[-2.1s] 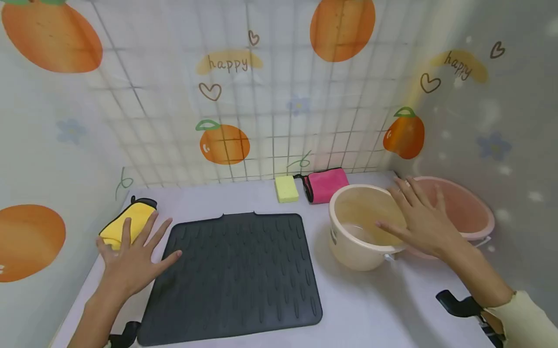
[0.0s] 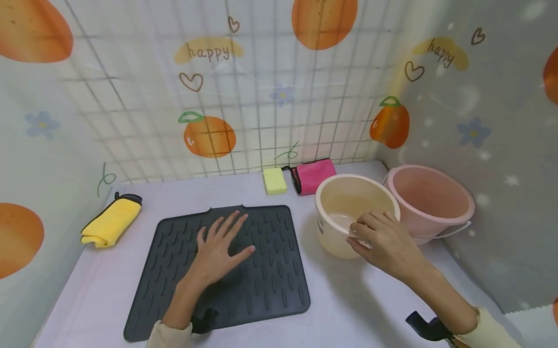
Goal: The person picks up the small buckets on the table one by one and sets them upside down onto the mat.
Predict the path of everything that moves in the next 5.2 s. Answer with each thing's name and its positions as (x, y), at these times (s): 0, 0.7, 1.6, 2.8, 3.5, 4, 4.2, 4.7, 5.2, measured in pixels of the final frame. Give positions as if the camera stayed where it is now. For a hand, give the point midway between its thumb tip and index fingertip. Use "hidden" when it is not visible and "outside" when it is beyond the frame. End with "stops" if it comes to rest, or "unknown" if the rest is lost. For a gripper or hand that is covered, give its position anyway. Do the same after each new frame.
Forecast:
beige plastic bucket: (353, 216) (344, 214) (326, 205) (312, 210) (289, 212) (252, 208) (238, 208) (218, 217) (202, 220)
left hand: (248, 231) (259, 229) (265, 224) (273, 214) (255, 214) (215, 211) (202, 212) (179, 221) (163, 224)
right hand: (348, 236) (356, 229) (358, 221) (349, 223) (342, 228) (324, 240) (317, 245) (303, 258) (296, 268)

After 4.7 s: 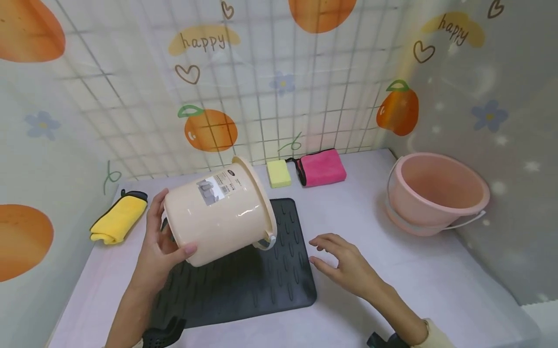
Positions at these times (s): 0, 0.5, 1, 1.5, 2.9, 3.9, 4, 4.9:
beige plastic bucket: (220, 213) (204, 217) (185, 221) (175, 222) (143, 228) (178, 221) stops
left hand: (181, 218) (165, 222) (146, 223) (140, 223) (133, 210) (175, 204) (179, 205) (191, 202)
right hand: (308, 252) (301, 262) (295, 273) (295, 278) stops

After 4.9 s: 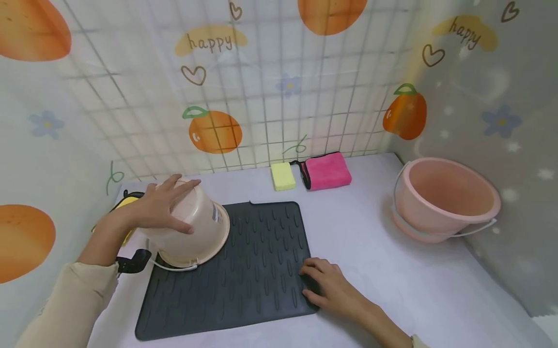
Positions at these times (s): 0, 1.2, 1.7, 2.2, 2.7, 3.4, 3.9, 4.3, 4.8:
left hand: (196, 205) (199, 202) (205, 193) (239, 226) (277, 260) (282, 288) stops
right hand: (299, 284) (298, 283) (299, 284) (300, 283) (304, 280) (322, 258) (346, 236) (365, 220) (392, 203)

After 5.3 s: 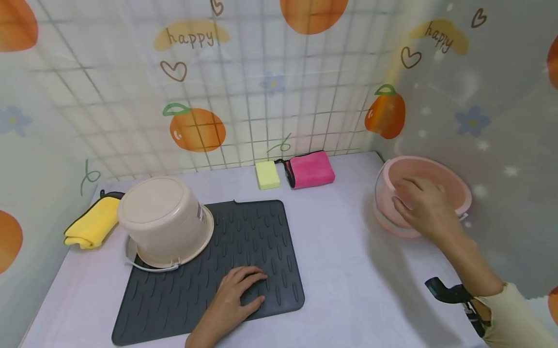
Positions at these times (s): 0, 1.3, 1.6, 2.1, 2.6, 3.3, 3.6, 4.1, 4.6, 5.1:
pink plastic bucket: (422, 196) (415, 193) (404, 191) (387, 186) (381, 184) (369, 186) (367, 186) (360, 187) (350, 190) (343, 196)
left hand: (265, 287) (264, 288) (264, 288) (264, 288) (264, 288) (263, 257) (270, 233) (293, 199) (311, 188) (316, 189)
right hand: (393, 194) (405, 201) (406, 197) (405, 185) (410, 180) (398, 178) (398, 177) (394, 176) (387, 177) (376, 184)

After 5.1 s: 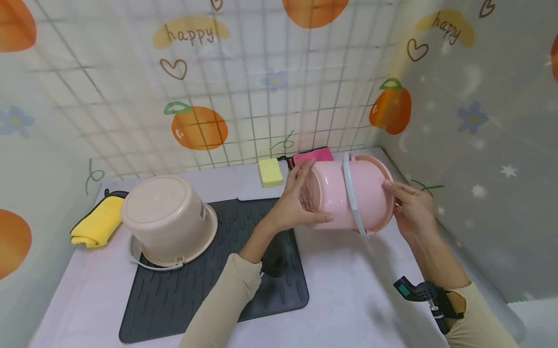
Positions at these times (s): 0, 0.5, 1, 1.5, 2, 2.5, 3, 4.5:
pink plastic bucket: (347, 194) (336, 198) (297, 190) (270, 190) (257, 192) (253, 201) (251, 206) (254, 207)
left hand: (320, 188) (312, 189) (274, 182) (250, 179) (241, 177) (240, 181) (246, 185) (267, 182)
right hand: (381, 182) (372, 188) (352, 210) (326, 243) (303, 273) (291, 290) stops

